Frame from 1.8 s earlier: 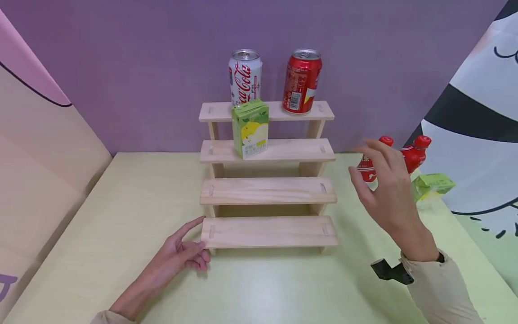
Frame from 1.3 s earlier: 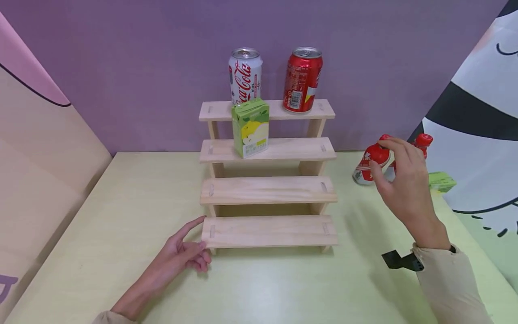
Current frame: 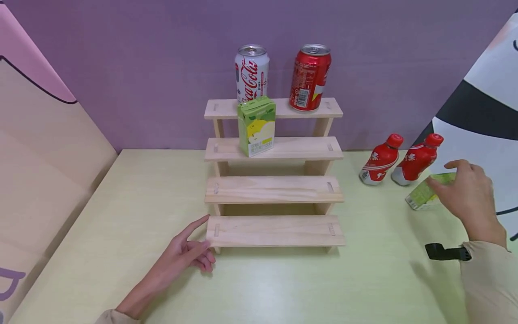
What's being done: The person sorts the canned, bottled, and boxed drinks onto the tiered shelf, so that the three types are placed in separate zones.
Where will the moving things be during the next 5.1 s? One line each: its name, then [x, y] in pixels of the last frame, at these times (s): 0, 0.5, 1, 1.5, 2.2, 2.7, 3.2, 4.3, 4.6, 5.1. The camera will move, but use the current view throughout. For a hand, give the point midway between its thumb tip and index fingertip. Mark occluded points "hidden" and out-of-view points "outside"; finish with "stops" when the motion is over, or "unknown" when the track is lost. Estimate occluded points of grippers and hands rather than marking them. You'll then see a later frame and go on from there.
green juice carton: [427, 191] [431, 193] [434, 192] [427, 191] [414, 187] [405, 186] [397, 181] [383, 165] [376, 161] [360, 144]
right hand: [439, 175] [441, 180] [439, 180] [435, 177] [421, 172] [412, 173] [401, 168] [388, 154] [381, 150] [364, 133]

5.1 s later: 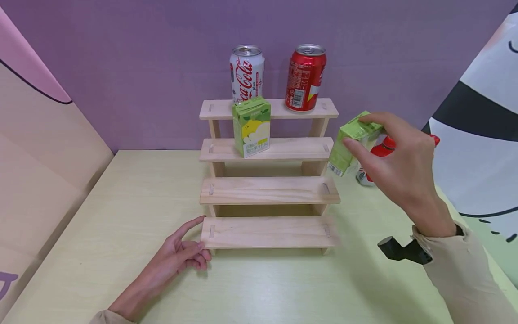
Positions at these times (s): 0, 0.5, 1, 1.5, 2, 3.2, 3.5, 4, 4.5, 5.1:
green juice carton: [354, 144] [326, 132] [310, 127] stops
right hand: [359, 133] [332, 116] [315, 110] [316, 113] [327, 116] [356, 144] [368, 142] [388, 144] [388, 147] [386, 149]

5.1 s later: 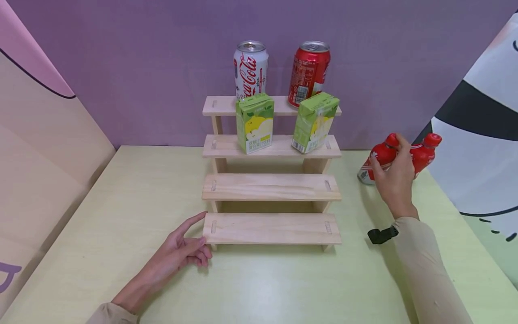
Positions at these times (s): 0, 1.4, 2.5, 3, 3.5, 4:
small red plastic bottle: [378, 159] [374, 155] [372, 154] [371, 152] [363, 145] [355, 146]
right hand: [388, 148] [385, 146] [389, 145] [389, 145] [381, 139] [363, 144]

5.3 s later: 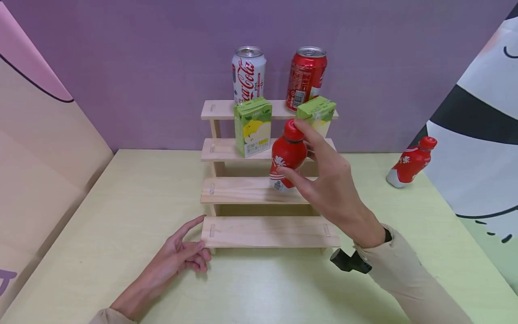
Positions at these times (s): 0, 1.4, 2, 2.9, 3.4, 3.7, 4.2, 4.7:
small red plastic bottle: [287, 157] [254, 163] stops
right hand: [295, 150] [260, 152] [267, 160] [319, 156] [361, 139] [372, 135] [396, 135] [428, 136]

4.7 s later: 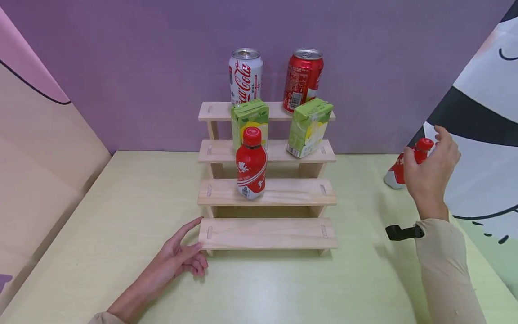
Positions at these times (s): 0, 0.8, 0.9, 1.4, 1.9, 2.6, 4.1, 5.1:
small red plastic bottle: [405, 165] [403, 163] [402, 163] [401, 163] [400, 163] [398, 151] [344, 139] [329, 154]
right hand: [424, 137] [414, 150] [415, 151] [416, 152] [414, 151] [417, 144] [381, 134] [347, 152]

